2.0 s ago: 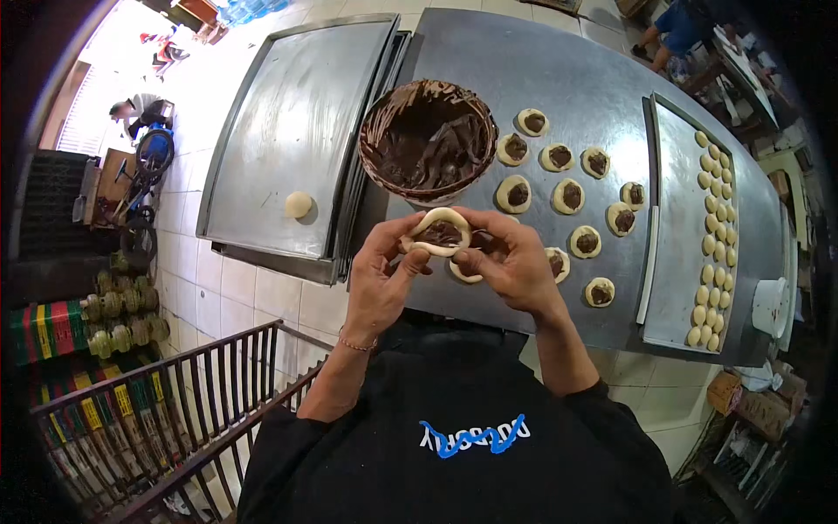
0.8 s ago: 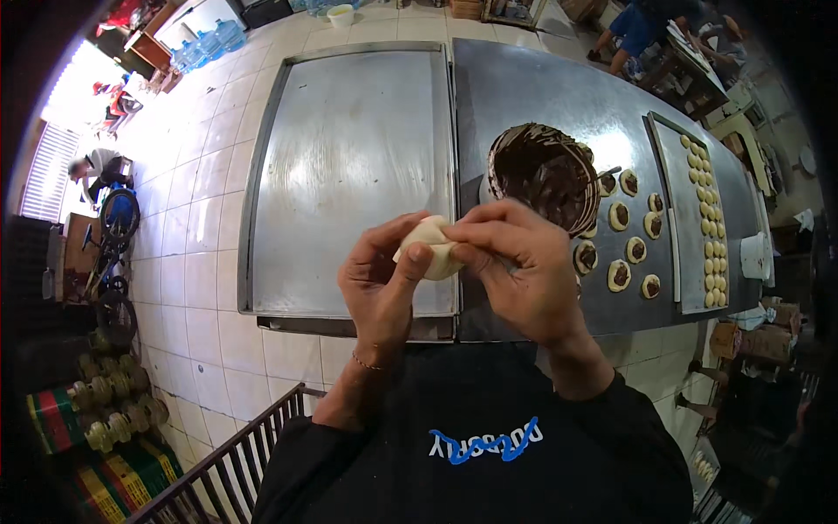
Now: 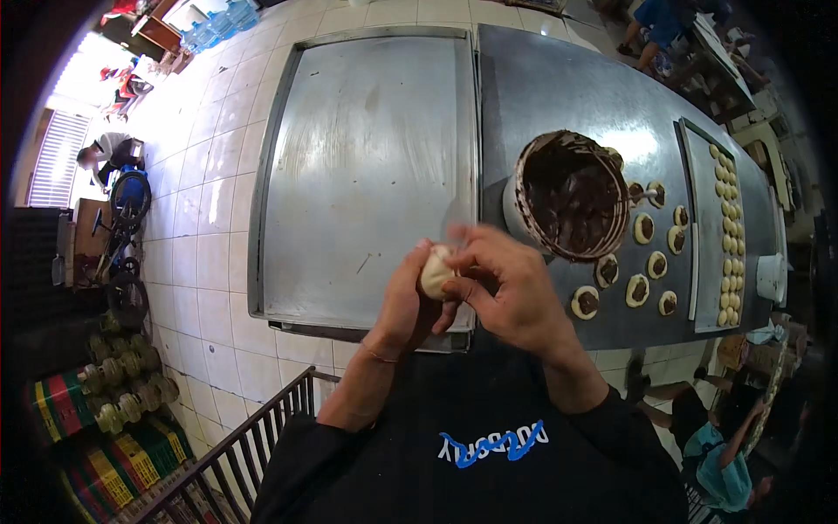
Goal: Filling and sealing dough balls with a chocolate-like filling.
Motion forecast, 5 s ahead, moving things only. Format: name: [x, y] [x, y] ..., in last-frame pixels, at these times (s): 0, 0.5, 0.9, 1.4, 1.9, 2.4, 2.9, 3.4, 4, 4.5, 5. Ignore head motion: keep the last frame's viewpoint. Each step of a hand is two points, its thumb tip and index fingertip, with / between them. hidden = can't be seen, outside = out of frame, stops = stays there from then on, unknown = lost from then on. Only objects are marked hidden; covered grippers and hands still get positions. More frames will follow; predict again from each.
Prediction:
chocolate-filled dough piece: [440, 271] [424, 201] stops
chocolate-filled dough piece: [585, 303] [585, 303] [585, 303] [575, 296] [552, 301] [580, 313] [634, 372] [635, 374] [661, 342] [487, 203] [419, 116]
left hand: [419, 244]/[458, 260] [411, 223]/[385, 185] [426, 211]/[424, 173] [542, 306]/[546, 292] [508, 283]/[515, 270] [536, 305]/[548, 284] [560, 335]/[534, 251] [562, 339]/[552, 294] [563, 295]/[562, 272] [452, 203]/[480, 220] [403, 158]/[401, 121]
right hand: [456, 278]/[456, 262] [437, 221]/[443, 193] [506, 311]/[513, 287] [582, 301]/[582, 292] [572, 322]/[574, 306] [580, 323]/[593, 290] [586, 355]/[603, 324] [595, 346]/[599, 325] [588, 318]/[592, 293] [479, 256]/[474, 226] [431, 155]/[445, 124]

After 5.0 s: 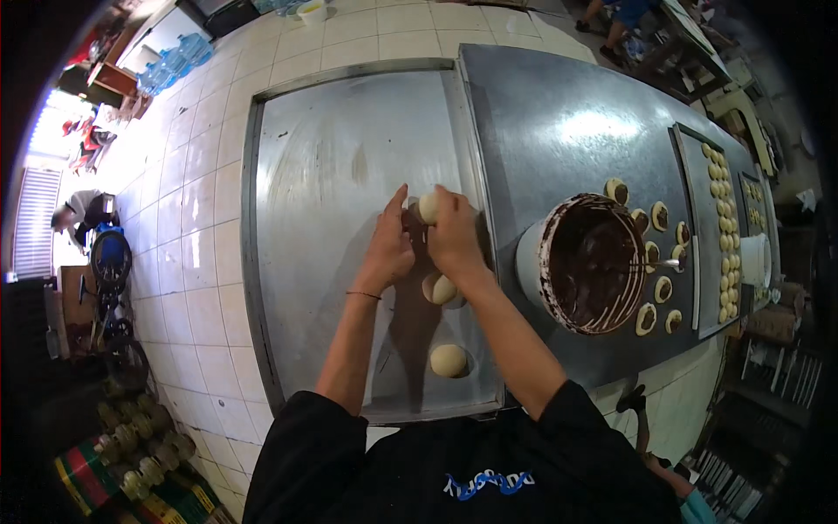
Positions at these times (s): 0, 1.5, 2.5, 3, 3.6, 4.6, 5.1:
chocolate-filled dough piece: hidden [617, 382] [650, 409] [658, 436] [658, 414] [482, 355] [462, 231]
left hand: [404, 233]/[396, 188] [595, 366]/[598, 362] [624, 400]/[640, 387] [645, 434]/[667, 392] [657, 413]/[642, 372] [452, 343]/[476, 308] [445, 195]/[476, 218]
right hand: [435, 225]/[446, 188] [625, 391]/[625, 373] [652, 411]/[664, 407] [654, 436]/[660, 431] [678, 417]/[681, 410] [508, 374]/[506, 357] [492, 249]/[486, 231]

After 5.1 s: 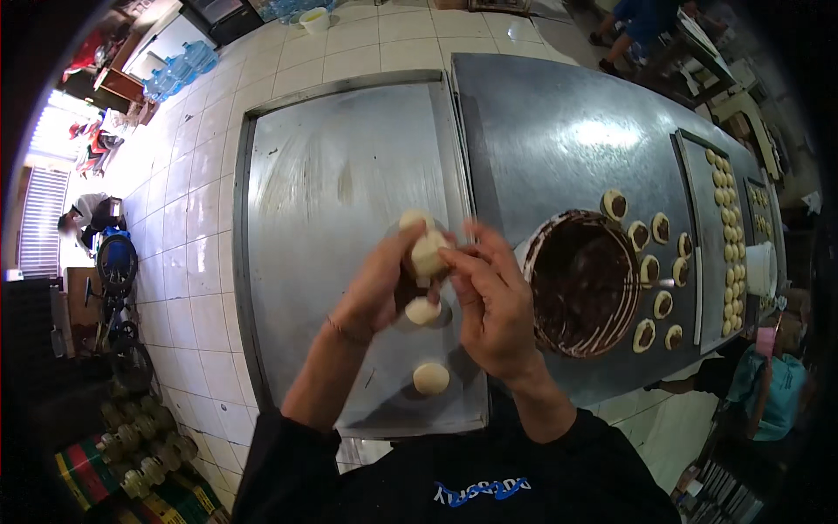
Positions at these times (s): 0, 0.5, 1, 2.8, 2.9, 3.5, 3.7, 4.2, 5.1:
chocolate-filled dough piece: [429, 254] [402, 160] [386, 159] [399, 165] stops
chocolate-filled dough piece: [644, 335] [644, 335] [644, 335] [648, 412] [649, 419] [637, 417] [638, 416] [643, 390] [550, 430]
left hand: [413, 216]/[447, 239] [390, 184]/[380, 144] [396, 162]/[388, 138] [640, 438]/[681, 427] [640, 442]/[674, 430] [639, 448]/[640, 420] [650, 435]/[651, 401] [657, 407]/[647, 377] [535, 426]/[565, 385]
right hand: [457, 274]/[450, 255] [407, 177]/[418, 143] [574, 389]/[573, 381] [658, 438]/[673, 426] [657, 442]/[672, 430] [660, 440]/[666, 429] [661, 428]/[668, 413] [663, 400]/[663, 385] [583, 440]/[583, 436]

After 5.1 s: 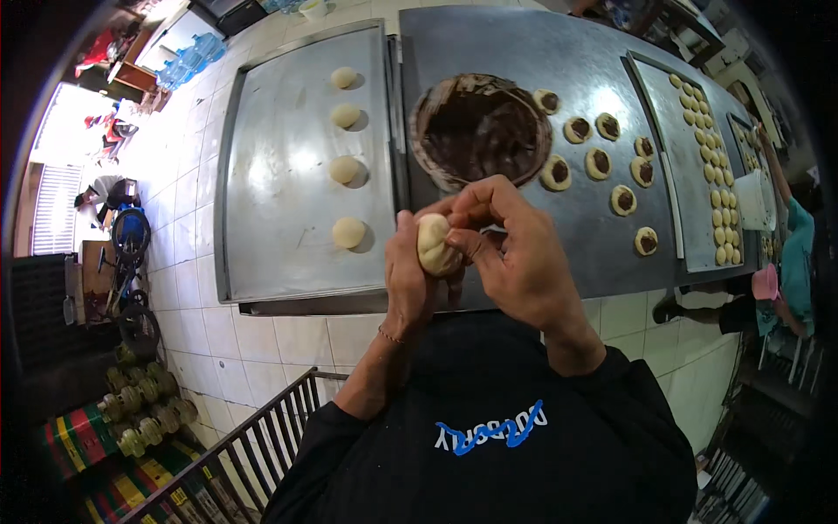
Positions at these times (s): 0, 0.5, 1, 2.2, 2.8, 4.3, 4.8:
chocolate-filled dough piece: [437, 244] [293, 262] [294, 247] [295, 249] hidden [287, 250] [287, 250]
chocolate-filled dough piece: [555, 173] [555, 173] [555, 173] [555, 173] [555, 173] [516, 240] [510, 256]
left hand: [399, 209]/[448, 190] [295, 246]/[303, 241] [291, 268]/[270, 228] [306, 264]/[291, 226] [322, 249]/[305, 212] [496, 256]/[502, 215] [489, 270]/[424, 193]
right hand: [459, 230]/[455, 223] [313, 281]/[306, 254] [309, 256]/[292, 230] [504, 338]/[500, 334] [576, 200]/[580, 200] [539, 262]/[539, 230] [524, 279]/[521, 243]

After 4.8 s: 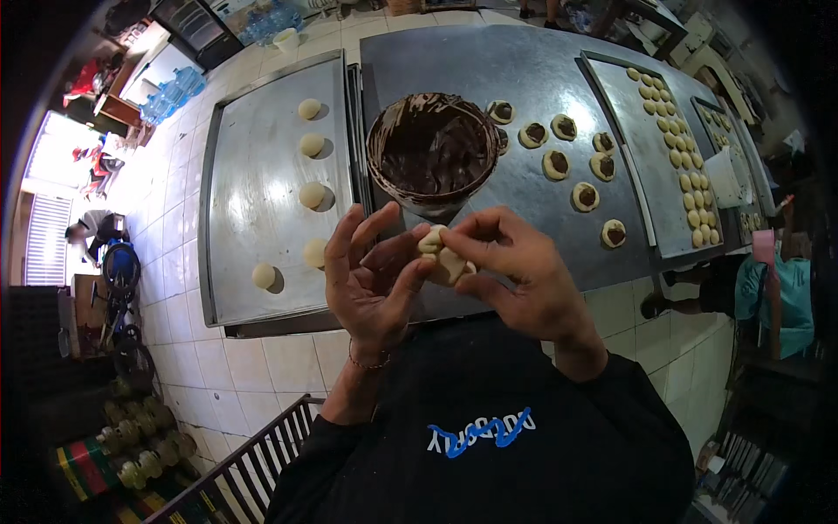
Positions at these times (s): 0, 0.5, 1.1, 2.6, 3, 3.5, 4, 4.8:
chocolate-filled dough piece: [444, 254] [454, 239] [376, 201] [305, 81] stops
chocolate-filled dough piece: [500, 111] [500, 111] [500, 111] [500, 111] [498, 117] [525, 193] [471, 228] [423, 232]
left hand: [427, 268]/[357, 206] [448, 244]/[428, 215] [337, 180]/[367, 172] [306, 86]/[288, 75] [350, 215]/[372, 194] [486, 198]/[510, 196] [473, 248]/[457, 217] [420, 241]/[380, 198]
right hand: [459, 273]/[448, 240] [482, 240]/[473, 225] [377, 175]/[375, 166] [513, 75]/[513, 71] [514, 118]/[507, 112] [544, 215]/[541, 194] [479, 242]/[475, 221] [447, 249]/[439, 228]

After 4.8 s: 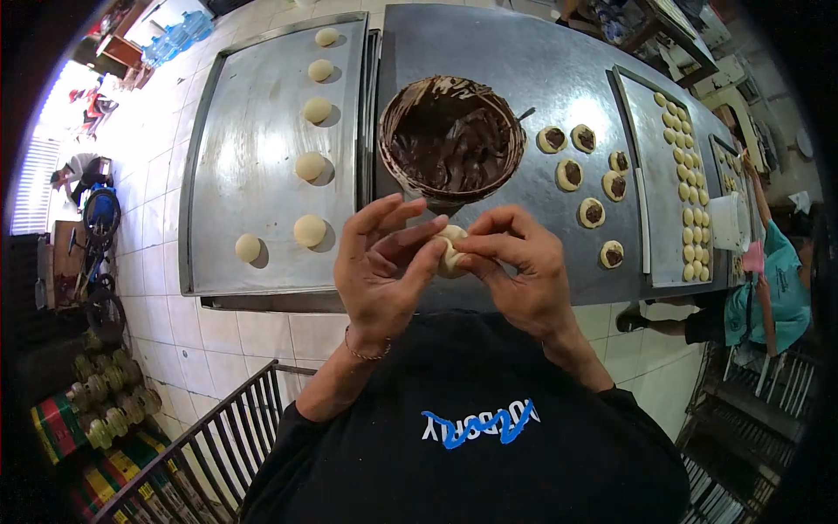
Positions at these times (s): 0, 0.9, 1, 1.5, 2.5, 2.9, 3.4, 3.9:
chocolate-filled dough piece: [450, 250] [410, 240] [378, 238] [222, 191] [257, 189] stops
chocolate-filled dough piece: [592, 212] [592, 212] [592, 212] [592, 212] [560, 208] [467, 246] [461, 234] [452, 236]
left hand: [435, 248]/[399, 193] [390, 240]/[407, 215] [356, 237]/[392, 213] [255, 189]/[246, 181] [457, 228]/[469, 215] [423, 227]/[446, 229] [444, 246]/[462, 213] [433, 232]/[394, 182]
right hand: [463, 261]/[459, 238] [438, 240]/[435, 223] [413, 238]/[411, 222] [288, 238]/[270, 209] [568, 224]/[571, 211] [497, 263]/[494, 252] [482, 253]/[483, 225] [460, 254]/[452, 225]

